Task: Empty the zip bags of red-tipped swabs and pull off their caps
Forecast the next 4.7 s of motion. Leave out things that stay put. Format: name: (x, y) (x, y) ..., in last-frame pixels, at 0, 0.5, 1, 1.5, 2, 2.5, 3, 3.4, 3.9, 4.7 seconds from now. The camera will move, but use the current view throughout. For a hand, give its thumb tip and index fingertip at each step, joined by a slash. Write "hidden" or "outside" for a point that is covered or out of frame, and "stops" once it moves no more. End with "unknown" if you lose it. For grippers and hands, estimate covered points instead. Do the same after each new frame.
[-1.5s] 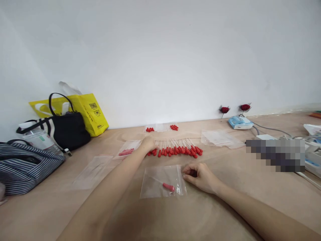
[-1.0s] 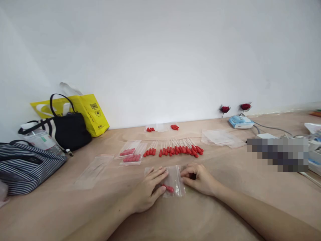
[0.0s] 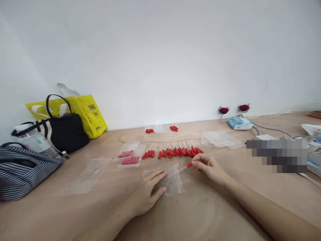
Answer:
clear zip bag: (167, 181) (166, 184) (166, 184) (166, 184) (161, 189) (93, 168) (89, 175) stops
clear zip bag: (128, 150) (128, 150) (128, 150) (128, 150) (128, 150) (128, 150) (128, 150) (129, 151) (160, 191) (160, 181)
single red-tipped swab: (186, 167) (177, 173) (165, 161) (156, 152) stops
bunch of red-tipped swabs: (126, 153) (126, 153) (126, 153) (126, 153) (126, 153) (126, 153) (126, 153) (128, 153) (164, 193) (174, 179)
left hand: (164, 189)/(168, 174) (174, 173)/(176, 174) unknown
right hand: (192, 163)/(194, 165) (185, 188)/(182, 190) (186, 183)/(182, 184) (183, 184)/(178, 181) (180, 195)/(171, 182) (182, 192)/(175, 186) (182, 192)/(176, 186) (182, 191)/(176, 186) (181, 185)/(178, 184) (178, 172)/(182, 181)

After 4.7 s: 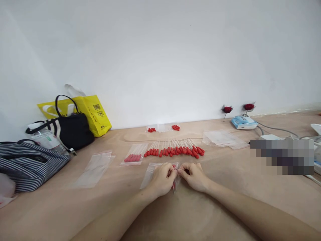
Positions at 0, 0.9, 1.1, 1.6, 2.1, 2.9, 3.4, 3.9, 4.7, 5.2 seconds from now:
clear zip bag: (160, 178) (166, 176) (166, 176) (166, 176) (168, 177) (169, 177) (163, 175) (163, 175) (168, 175) (168, 176)
bunch of red-tipped swabs: (174, 176) (170, 177) (171, 176) (173, 174) (183, 170) (199, 147) (157, 145) (159, 149) stops
bunch of red-tipped swabs: hidden (170, 168) (170, 168) (169, 170) (173, 169) (173, 169) (173, 169) (173, 169) (175, 168) (175, 172)
left hand: (175, 172)/(172, 178) (163, 176)/(164, 167) (164, 176)/(163, 167) (163, 176)/(164, 167) (163, 176)/(163, 168) (168, 166)/(169, 166) (163, 145)/(162, 146) (163, 146)/(160, 144) (164, 182)/(167, 169) (164, 183)/(165, 166)
right hand: (179, 170)/(182, 178) (178, 182)/(174, 176) (176, 184)/(175, 177) (177, 180)/(173, 176) (191, 179)/(187, 169) (201, 153)/(200, 150) (187, 172)/(181, 167) (184, 179)/(184, 180) (179, 175)/(174, 166) (179, 180)/(177, 171)

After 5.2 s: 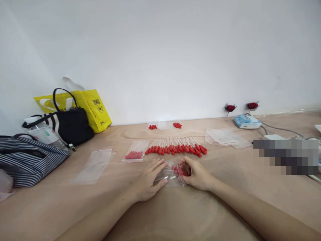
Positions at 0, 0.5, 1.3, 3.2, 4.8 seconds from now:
clear zip bag: (170, 174) (170, 173) (169, 172) (164, 172) (106, 158)
bunch of red-tipped swabs: (178, 170) (183, 169) (203, 150) (159, 145) (160, 147)
left hand: (166, 180)/(167, 164) (166, 180)/(166, 163) (164, 180)/(164, 164) (167, 137)/(165, 138) (104, 158)/(109, 151)
right hand: (181, 179)/(179, 169) (183, 175)/(182, 168) (211, 148)/(209, 147) (188, 178)/(184, 177) (184, 180)/(176, 172)

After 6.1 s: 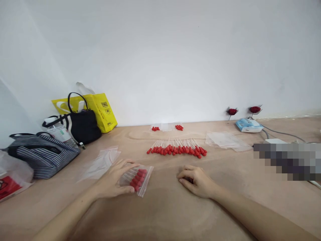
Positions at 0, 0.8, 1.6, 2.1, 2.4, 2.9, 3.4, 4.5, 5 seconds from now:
clear zip bag: (135, 179) (167, 175) (169, 176) (170, 176) (171, 177) (170, 177) (170, 177) (171, 177) (171, 180)
bunch of red-tipped swabs: (136, 183) (175, 180) stops
pair of red-tipped swabs: (140, 173) (176, 173) stops
left hand: (135, 189)/(140, 169) (184, 190)/(182, 164) (179, 168)/(184, 172) (178, 167)/(184, 169) (180, 167)/(183, 170) (179, 168)/(183, 171) stops
right hand: (184, 181)/(179, 182) (183, 175)/(185, 180) (181, 175)/(186, 179) (186, 173)/(187, 179) (187, 174)/(186, 180) (185, 173)/(187, 179) (188, 173)/(187, 179) (183, 168)/(185, 176) (183, 168)/(184, 175)

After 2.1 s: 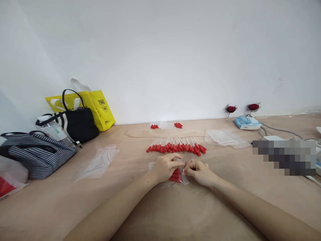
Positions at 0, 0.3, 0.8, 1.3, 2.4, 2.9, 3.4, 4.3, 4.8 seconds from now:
bunch of red-tipped swabs: (175, 177) (175, 177) (176, 178) (175, 178) (175, 179) (175, 179) (177, 180) (180, 174) (178, 174)
left hand: (178, 165)/(183, 167) (179, 165)/(182, 168) (179, 166)/(182, 169) (179, 166)/(181, 167) (180, 167)/(180, 168) (179, 165)/(180, 169) (177, 167)/(179, 169) (178, 175)/(180, 163) (170, 176)/(174, 166)
right hand: (186, 170)/(186, 177) (186, 172)/(186, 178) (184, 171)/(186, 177) (187, 171)/(186, 177) (182, 166)/(185, 174) (182, 166)/(183, 172) (183, 166)/(185, 172) (185, 164)/(185, 168) (186, 171)/(185, 166)

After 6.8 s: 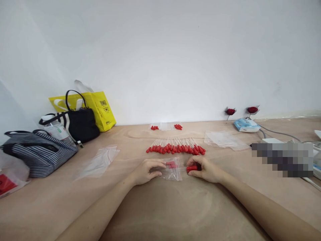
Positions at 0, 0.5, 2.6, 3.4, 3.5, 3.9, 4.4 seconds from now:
bunch of red-tipped swabs: (189, 169) (199, 161) (149, 145) stops
left hand: (162, 174)/(167, 168) (162, 174)/(168, 169) (156, 138)/(153, 142) (150, 145)/(147, 149) (149, 145)/(146, 149) (151, 150)/(150, 153) (168, 179)/(171, 163)
right hand: (191, 174)/(189, 169) (201, 166)/(200, 162) (188, 171)/(182, 168) (188, 171)/(184, 172) (188, 171)/(184, 173) (184, 169)/(182, 171) (178, 175)/(175, 168)

